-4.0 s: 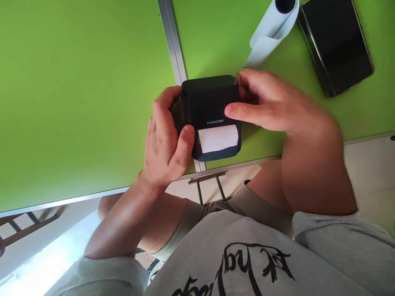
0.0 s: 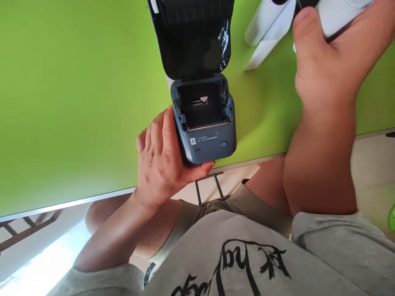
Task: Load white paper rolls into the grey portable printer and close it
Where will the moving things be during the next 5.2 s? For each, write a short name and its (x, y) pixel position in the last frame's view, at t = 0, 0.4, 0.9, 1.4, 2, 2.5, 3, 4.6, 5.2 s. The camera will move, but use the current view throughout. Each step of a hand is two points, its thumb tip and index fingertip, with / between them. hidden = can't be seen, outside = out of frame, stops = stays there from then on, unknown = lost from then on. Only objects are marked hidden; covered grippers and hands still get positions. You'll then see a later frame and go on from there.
thin white paper roll with wide black core: (268, 23) (268, 23) (268, 23) (273, 28) (248, 64) (252, 63) (210, 75) (210, 121) (218, 137)
thick white paper roll with narrow core: hidden (316, 9) hidden hidden (304, 34) stops
left hand: (219, 164)/(179, 104) (219, 164)/(177, 106) (218, 162)/(179, 106) (218, 163)/(178, 108) (218, 163)/(178, 106) (218, 163)/(178, 106) (220, 164)/(178, 106) (213, 165)/(206, 130) (212, 162)/(203, 123)

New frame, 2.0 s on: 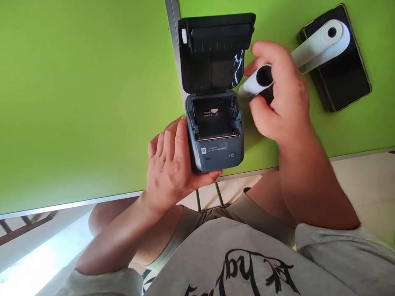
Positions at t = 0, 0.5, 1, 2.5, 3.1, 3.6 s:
thin white paper roll with wide black core: (257, 82) (261, 80) (225, 92) (220, 131) (226, 147) (226, 147)
left hand: (225, 171)/(191, 116) (225, 171)/(190, 115) (227, 172)/(190, 115) (220, 173)/(216, 140) (219, 170)/(213, 133) (223, 171)/(208, 128)
right hand: (248, 100)/(244, 53) (245, 95)/(255, 56) (214, 111)/(225, 88) (251, 81)/(260, 17) (217, 122)/(216, 85) (215, 134)/(206, 103)

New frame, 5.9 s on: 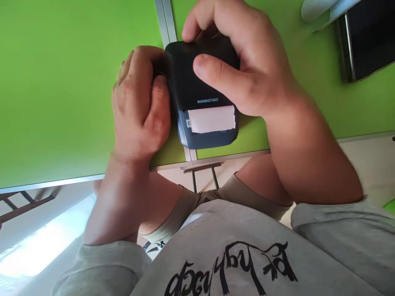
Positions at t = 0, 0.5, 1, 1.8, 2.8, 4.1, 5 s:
grey portable printer: (204, 93) (207, 93) (204, 93) (203, 93) (204, 94) (208, 82) (212, 64)
left hand: (169, 75)/(174, 69) (159, 77)/(175, 73) (161, 77)/(180, 63) (172, 100)/(182, 38) (170, 89)/(183, 51) (220, 139)/(167, 59) (219, 133)/(169, 30)
right hand: (198, 70)/(184, 49) (198, 62)/(191, 56) (200, 60)/(190, 54) (203, 54)/(195, 59) (203, 57)/(196, 59) (202, 50)/(200, 35) (228, 13)/(222, 0)

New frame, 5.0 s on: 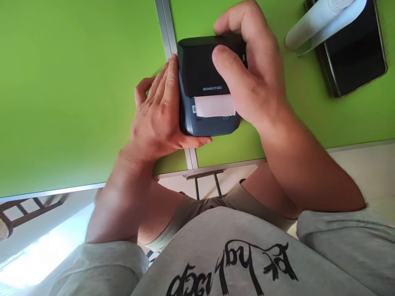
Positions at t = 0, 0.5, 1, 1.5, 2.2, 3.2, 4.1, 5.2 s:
thin white paper roll with wide black core: hidden hidden hidden hidden hidden (212, 83) (214, 85) outside
left hand: (217, 143)/(174, 58) (218, 141)/(171, 63) (217, 142)/(175, 62) (218, 136)/(183, 69) (221, 143)/(181, 78) (218, 144)/(183, 72) (218, 142)/(186, 73) (217, 146)/(188, 73)
right hand: (220, 53)/(216, 41) (214, 61)/(213, 47) (210, 36)/(207, 40) (227, 12)/(219, 37) (219, 58)/(214, 14) unknown

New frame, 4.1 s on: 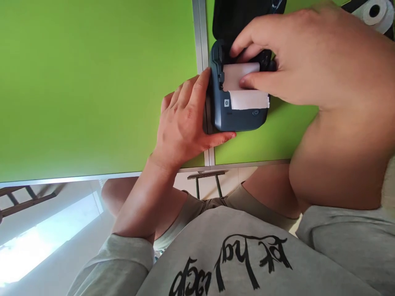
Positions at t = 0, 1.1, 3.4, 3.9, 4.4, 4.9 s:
grey portable printer: (238, 86) (242, 82) (240, 82) (241, 82) (240, 85) outside
thin white paper roll with wide black core: (243, 81) (344, 3) (293, 8) stops
thick white paper roll with narrow core: (372, 15) (372, 15) (372, 15) (344, 22) (335, 24) (260, 59)
left hand: (242, 135)/(215, 68) (240, 139)/(219, 68) (227, 137)/(230, 91) (222, 135)/(233, 94) (223, 137)/(233, 95) (233, 125)/(209, 54)
right hand: (239, 79)/(228, 66) outside (326, 25)/outside (310, 44)/(327, 0) (302, 50)/(318, 7) (230, 66)/(214, 47)

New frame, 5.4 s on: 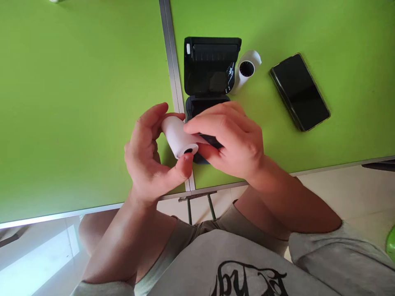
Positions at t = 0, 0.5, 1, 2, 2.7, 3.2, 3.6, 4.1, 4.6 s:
grey portable printer: (208, 100) (208, 100) (208, 100) (208, 100) (211, 124) (211, 120) (210, 117) (213, 119) (215, 129)
thick white paper roll with narrow core: (179, 136) (185, 133) (181, 141) (264, 88) (216, 103) (208, 116) (209, 126) (211, 134) (216, 147)
left hand: (195, 156)/(177, 102) (212, 171)/(172, 104) (203, 172)/(166, 109) (195, 147)/(194, 113) (202, 149)/(198, 112) (204, 150)/(194, 109) (198, 149)/(208, 131) (194, 155)/(208, 152) (203, 157)/(210, 147)
right hand: (195, 131)/(180, 137) (212, 130)/(212, 144) (200, 147)/(209, 153) (244, 115)/(248, 95) (215, 116)/(222, 104) (213, 115)/(212, 117) (218, 140)/(223, 144) (227, 106)/(238, 62) (251, 87)/(260, 111)

